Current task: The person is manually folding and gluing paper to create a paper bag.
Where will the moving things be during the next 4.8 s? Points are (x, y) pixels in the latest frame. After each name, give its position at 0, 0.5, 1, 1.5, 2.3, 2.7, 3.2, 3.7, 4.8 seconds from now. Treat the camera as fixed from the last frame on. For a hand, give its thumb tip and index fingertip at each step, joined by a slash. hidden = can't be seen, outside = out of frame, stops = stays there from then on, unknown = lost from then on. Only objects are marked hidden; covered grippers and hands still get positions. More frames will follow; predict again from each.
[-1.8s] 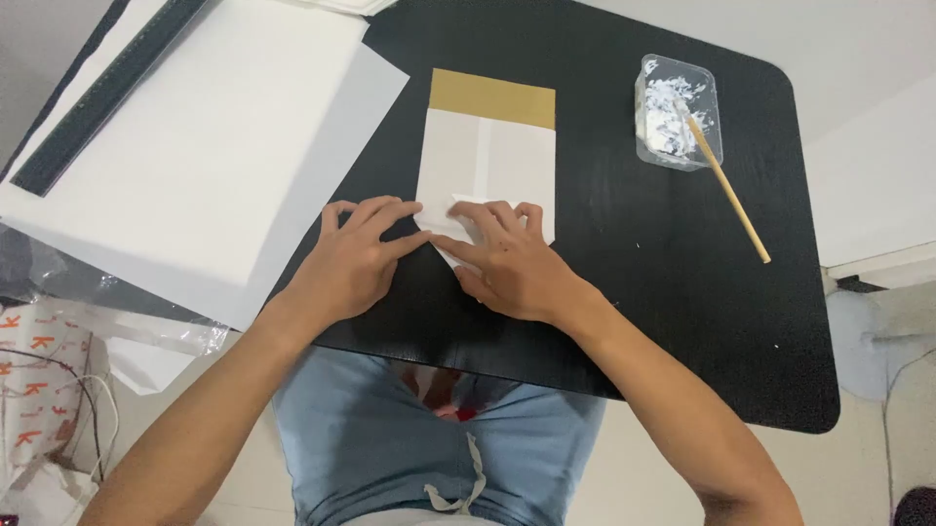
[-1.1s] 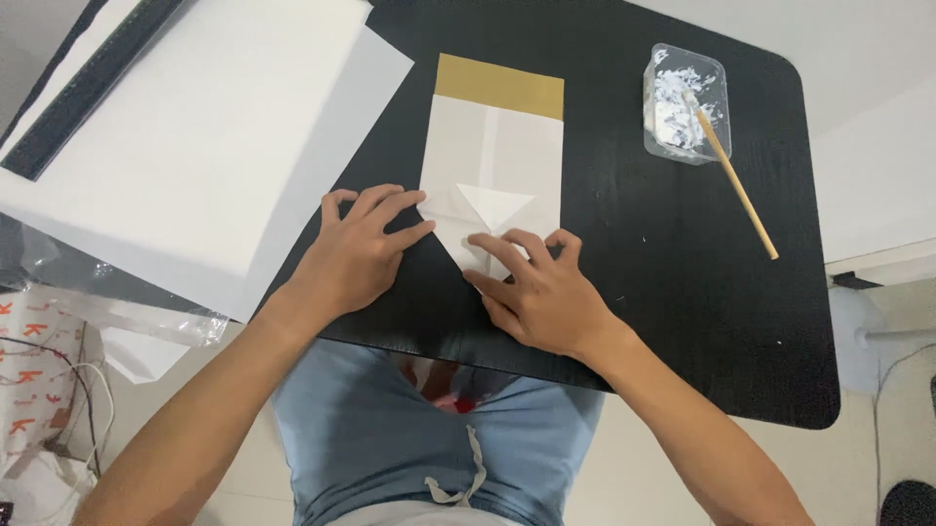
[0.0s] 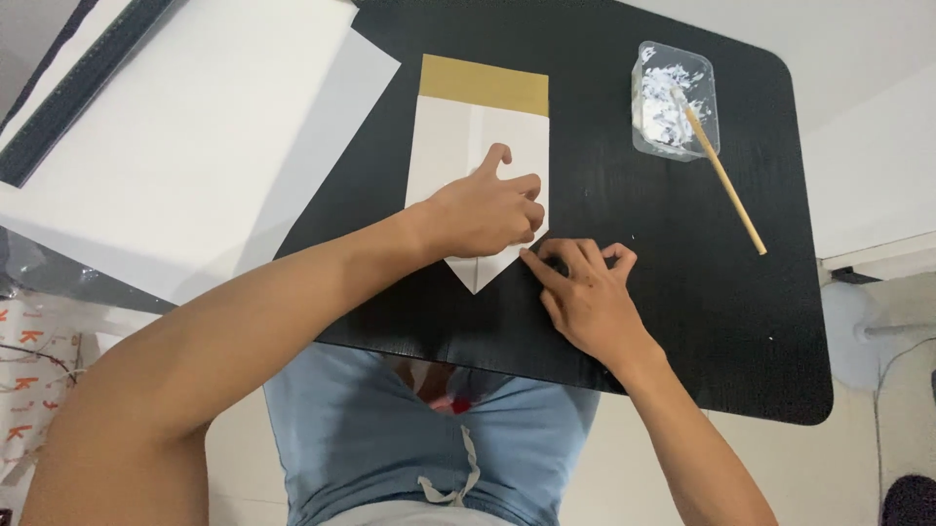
white paper bag with gold-brown band: (478, 165) (477, 163) (480, 164) (473, 164) (474, 165) (468, 200) (463, 234) (463, 253) (474, 187)
left hand: (510, 222)/(511, 238) (506, 221)/(511, 235) (429, 263)/(445, 264) (418, 301)/(457, 288) (424, 301)/(467, 297) (455, 363)/(469, 306) (439, 360)/(448, 340) (431, 359)/(431, 357) (453, 256)/(457, 251)
right hand: (551, 284)/(526, 260) (513, 302)/(486, 291) (529, 294)/(494, 272) (525, 300)/(484, 293) (523, 315)/(484, 299) (514, 333)/(497, 310) (497, 375)/(497, 334) (500, 363)/(500, 356) (496, 273)/(489, 261)

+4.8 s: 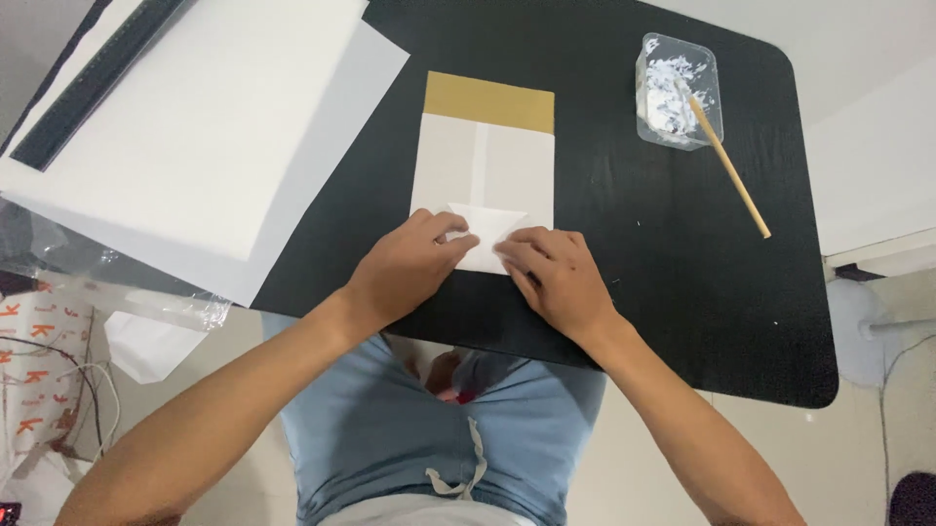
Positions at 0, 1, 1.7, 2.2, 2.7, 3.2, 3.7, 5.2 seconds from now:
white paper bag with gold-brown band: (484, 178) (480, 151) (477, 153) (473, 155) (484, 157) stops
wooden glue brush: (722, 158) (722, 158) (722, 158) (722, 158) (722, 158) (748, 131) (783, 132) (779, 141)
left hand: (464, 246)/(468, 241) (464, 218)/(479, 212) (431, 252)/(446, 244) (459, 239)/(450, 225) (445, 255)/(444, 254) (436, 255)/(453, 248) stops
right hand: (505, 263)/(499, 251) (483, 306)/(517, 244) (505, 277)/(517, 247) (514, 246)/(508, 224) (618, 263)/(631, 237) (732, 144)/(780, 114) (769, 129)/(769, 126) (760, 133)/(757, 135)

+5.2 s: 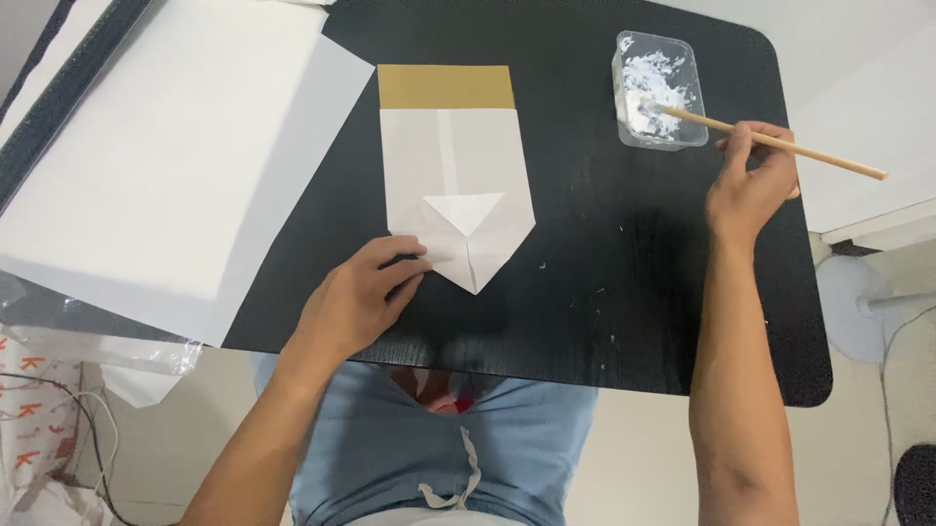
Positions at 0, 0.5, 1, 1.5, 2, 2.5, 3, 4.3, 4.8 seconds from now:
wooden glue brush: (762, 139) (759, 150) (776, 137) (678, 267) (669, 294) (668, 294) (659, 305) stops
left hand: (412, 282)/(423, 270) (410, 281)/(422, 269) (410, 279)/(421, 267) (420, 285)/(434, 266) (459, 275)/(461, 272) (471, 258)/(482, 257) (469, 265)/(480, 269) (459, 267)/(474, 266) (460, 268)/(473, 267)
right hand: (743, 128)/(740, 130) (762, 136)/(751, 143) (796, 139)/(785, 136) (716, 262)/(694, 271) (699, 291)/(684, 296) (695, 290)/(680, 297) (678, 294)/(665, 303) (662, 302)/(654, 305) (662, 296)/(651, 301)

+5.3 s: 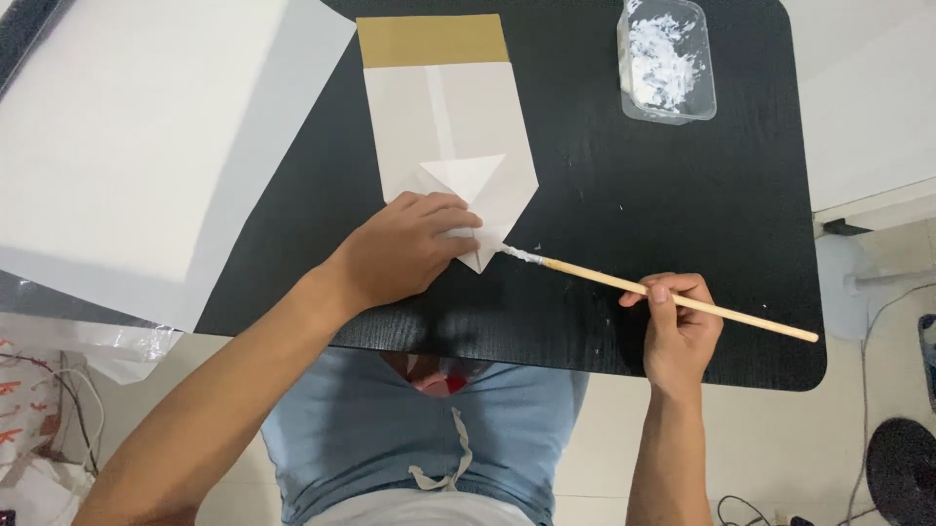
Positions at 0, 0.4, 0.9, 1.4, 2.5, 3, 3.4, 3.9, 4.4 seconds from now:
wooden glue brush: (658, 294) (661, 289) (657, 294) (663, 291) (626, 275) (627, 279) (635, 289) (636, 290) (616, 265)
left hand: (454, 247)/(470, 247) (455, 246)/(470, 247) (455, 244)/(468, 244) (455, 242)/(466, 244) (398, 265)/(424, 240) stops
right hand: (662, 281)/(651, 288) (661, 279)/(652, 282) (661, 284)/(648, 288) (678, 281)/(664, 284) (620, 267)/(615, 265) (615, 270)/(611, 268) (624, 278)/(618, 280) (625, 278)/(617, 279) (614, 257)/(607, 259)

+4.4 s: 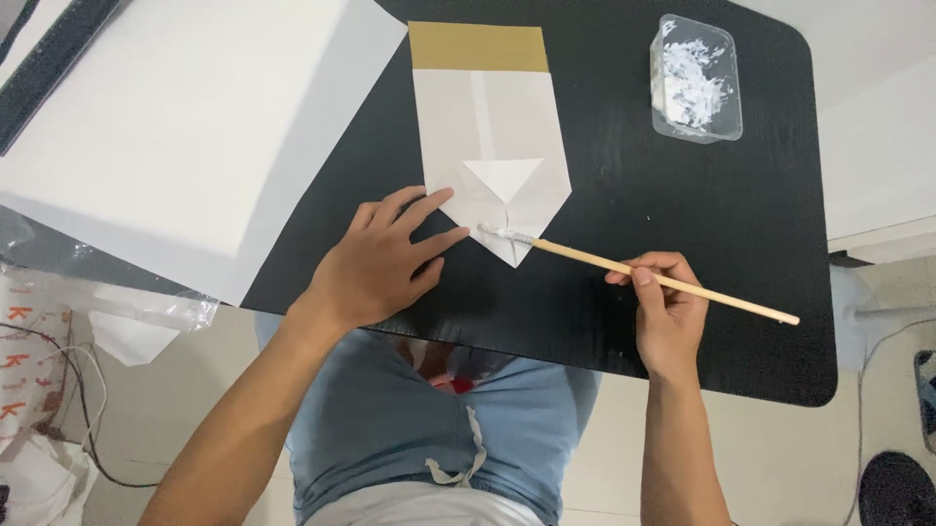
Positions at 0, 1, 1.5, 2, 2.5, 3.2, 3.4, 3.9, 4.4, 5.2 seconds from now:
wooden glue brush: (641, 273) (664, 292) (840, 204) (820, 163) (810, 163) (793, 158) (833, 164) (757, 268) (700, 296) (708, 287)
right hand: (640, 265)/(633, 267) (656, 279)/(651, 283) (857, 192)/(835, 200) (824, 149)/(811, 155) (802, 146)/(794, 153) (780, 153)/(777, 147) (811, 148)/(810, 143) (772, 267)/(768, 266) (687, 297)/(695, 283) (681, 278)/(673, 272)

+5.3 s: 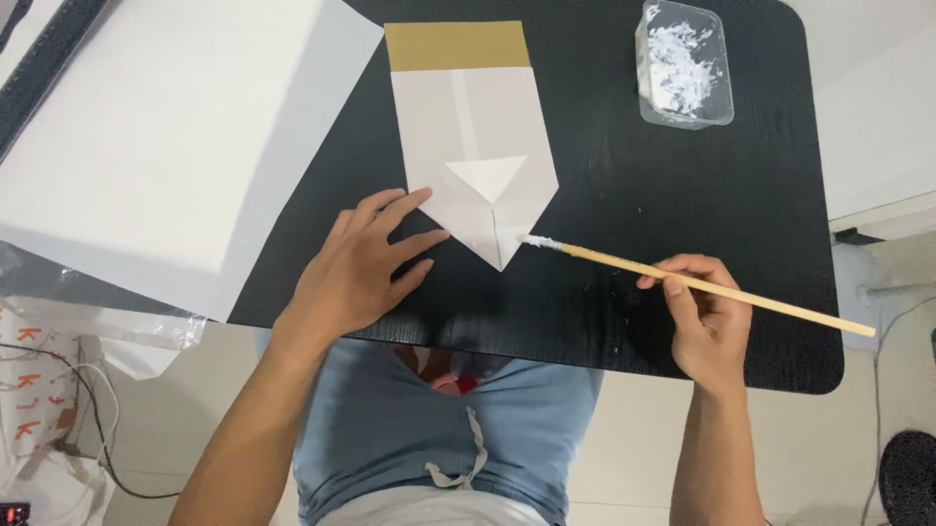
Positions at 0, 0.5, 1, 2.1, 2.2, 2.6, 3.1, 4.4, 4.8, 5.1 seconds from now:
right hand: (670, 274)/(662, 269) (678, 278)/(670, 271) (678, 277)/(670, 272) (666, 278)/(658, 273) (659, 278)/(651, 274) (657, 277)/(649, 276) (658, 279)/(650, 279) (664, 276)/(656, 275) (653, 271)/(643, 274) (668, 266)/(656, 266)

